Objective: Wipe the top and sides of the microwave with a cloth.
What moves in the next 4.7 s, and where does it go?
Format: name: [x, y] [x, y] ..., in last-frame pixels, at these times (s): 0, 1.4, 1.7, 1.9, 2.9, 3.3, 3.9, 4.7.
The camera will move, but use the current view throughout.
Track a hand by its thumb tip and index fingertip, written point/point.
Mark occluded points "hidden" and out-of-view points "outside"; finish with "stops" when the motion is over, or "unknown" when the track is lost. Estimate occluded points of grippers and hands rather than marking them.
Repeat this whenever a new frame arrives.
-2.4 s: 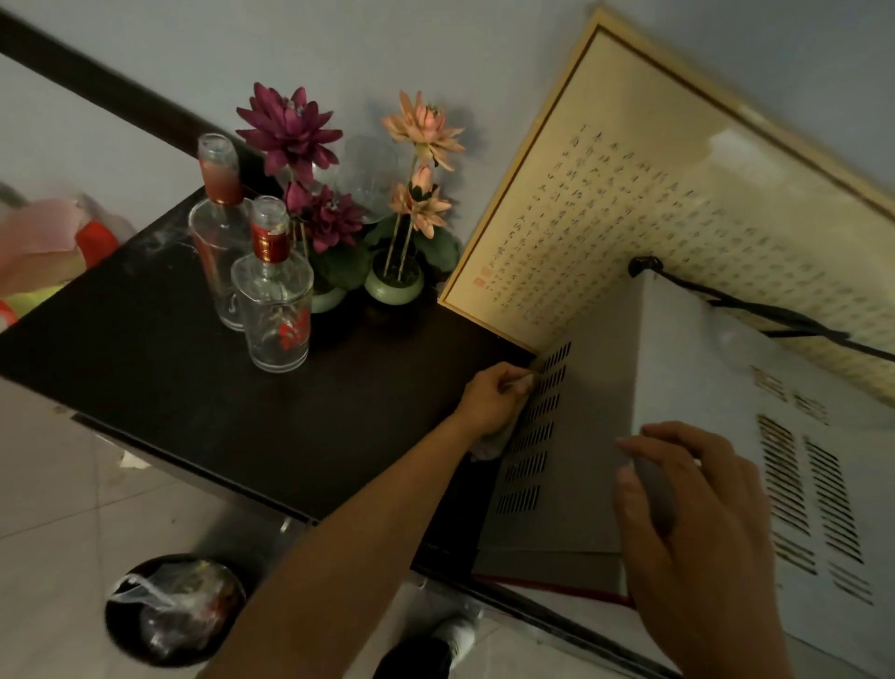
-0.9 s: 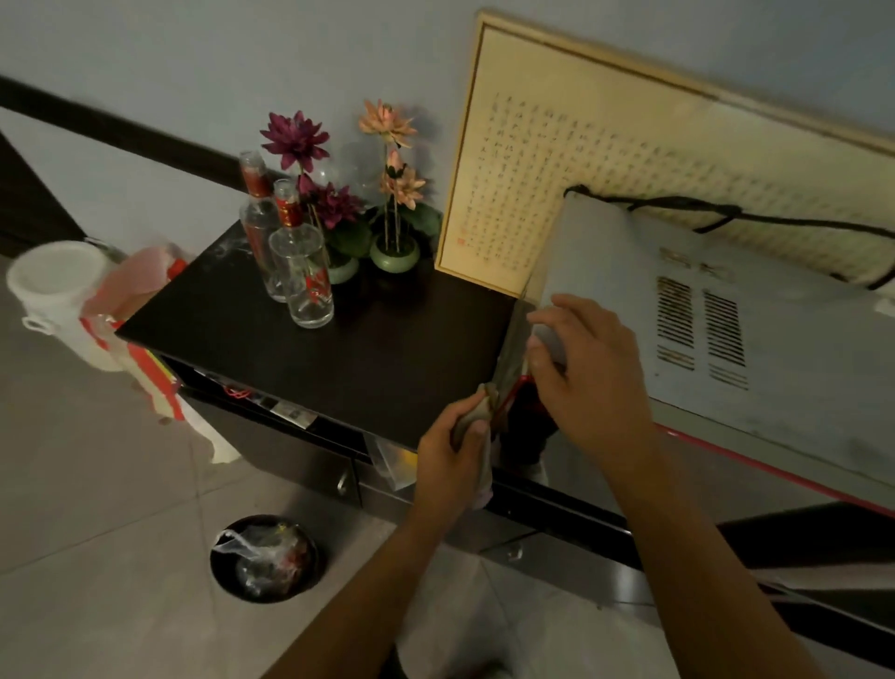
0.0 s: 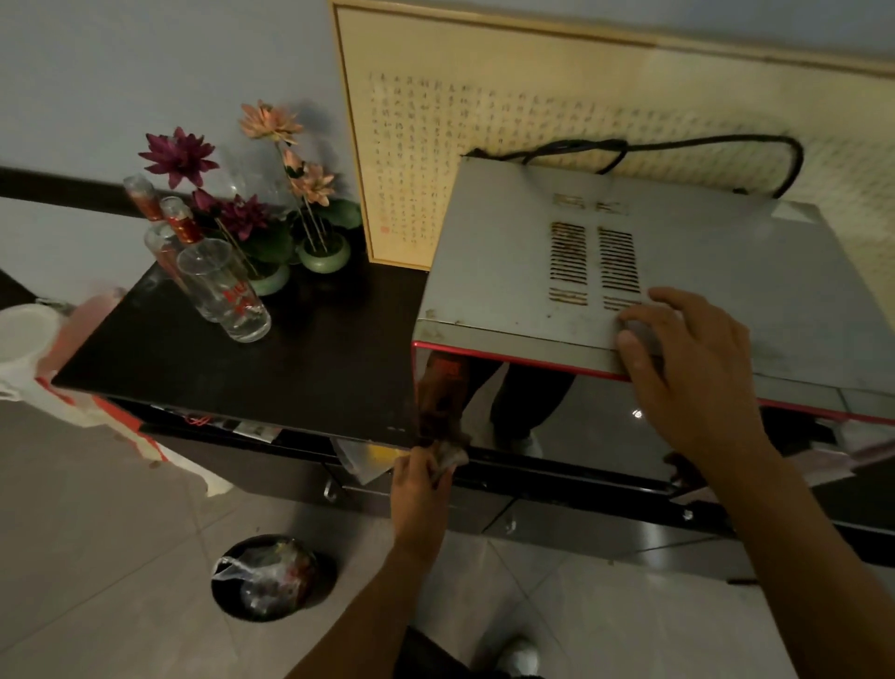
grey cleaning cloth: [449, 456] [553, 482] [442, 459] [418, 450] [406, 448] [400, 423] [362, 367] hidden
left hand: [448, 469]/[441, 471] [543, 489]/[555, 466] [434, 476]/[442, 448] [404, 468]/[412, 438] [399, 450]/[403, 434] [393, 425]/[401, 414] [377, 327]/[377, 317] [445, 230]/[454, 229]
right hand: [628, 338]/[632, 315] [784, 334]/[764, 318] [645, 311]/[634, 292] [606, 317]/[605, 302] [598, 332]/[608, 316] [595, 326]/[608, 314] [596, 330]/[610, 315] [646, 194]/[632, 166]

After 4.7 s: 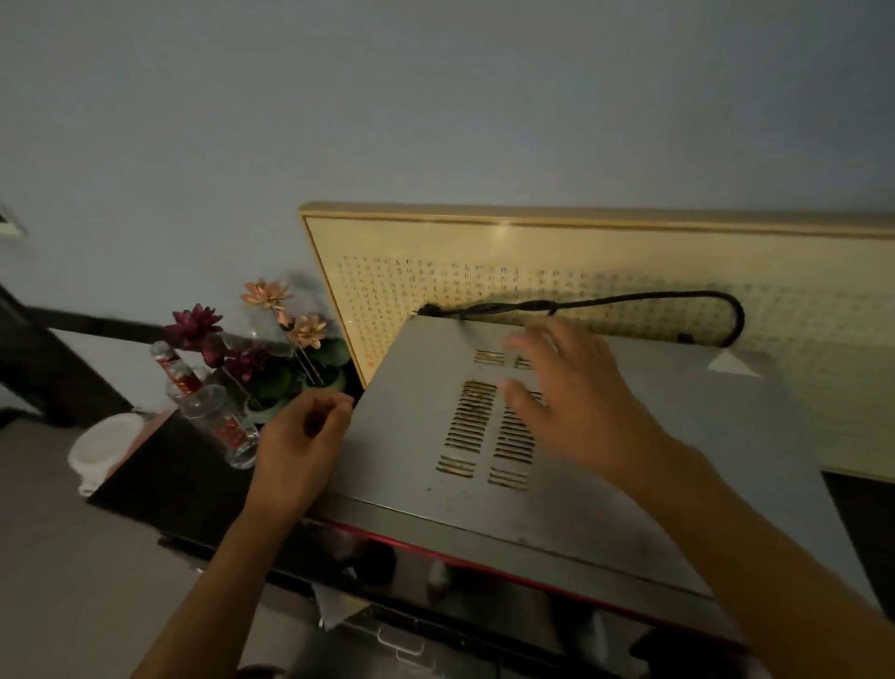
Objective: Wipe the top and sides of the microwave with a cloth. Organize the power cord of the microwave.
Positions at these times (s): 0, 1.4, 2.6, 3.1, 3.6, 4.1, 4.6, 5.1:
black power cord: [594, 301] [762, 368] outside [855, 375] outside outside outside [881, 504]
left hand: [342, 404]/[350, 403] [701, 384]/[681, 349] outside outside/[882, 348] outside outside outside [824, 551]/[810, 510]
right hand: [504, 378]/[508, 344] outside/[892, 409] outside outside outside outside outside outside

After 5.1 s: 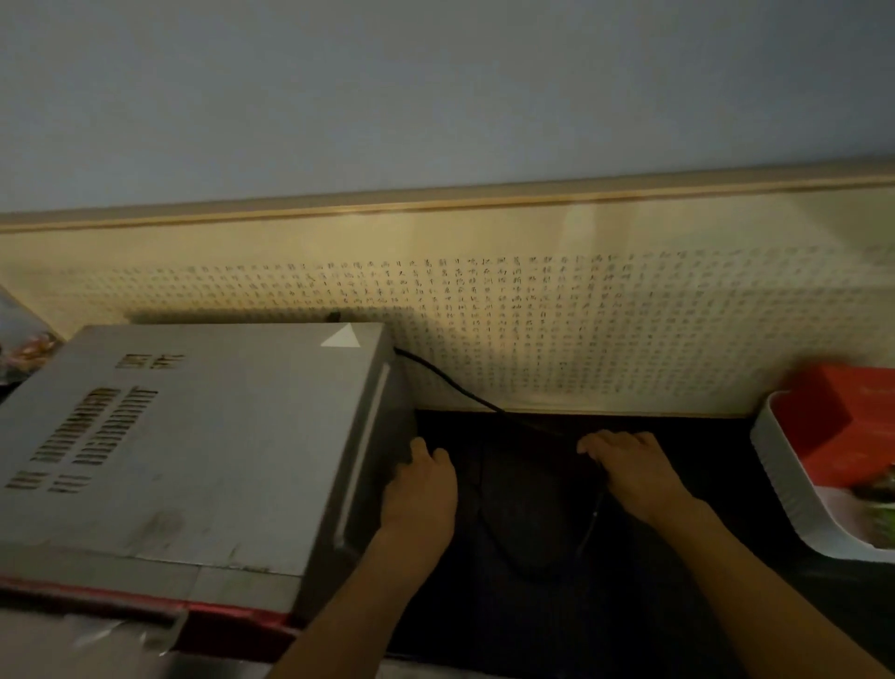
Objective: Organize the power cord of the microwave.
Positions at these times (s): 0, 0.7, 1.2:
black power cord: [552, 437] [584, 459] [578, 451]
left hand: [430, 492]/[434, 457] [449, 517]/[452, 484] [486, 503]/[477, 478]
right hand: [604, 469]/[579, 452] [629, 487]/[593, 461] [634, 490]/[593, 452]

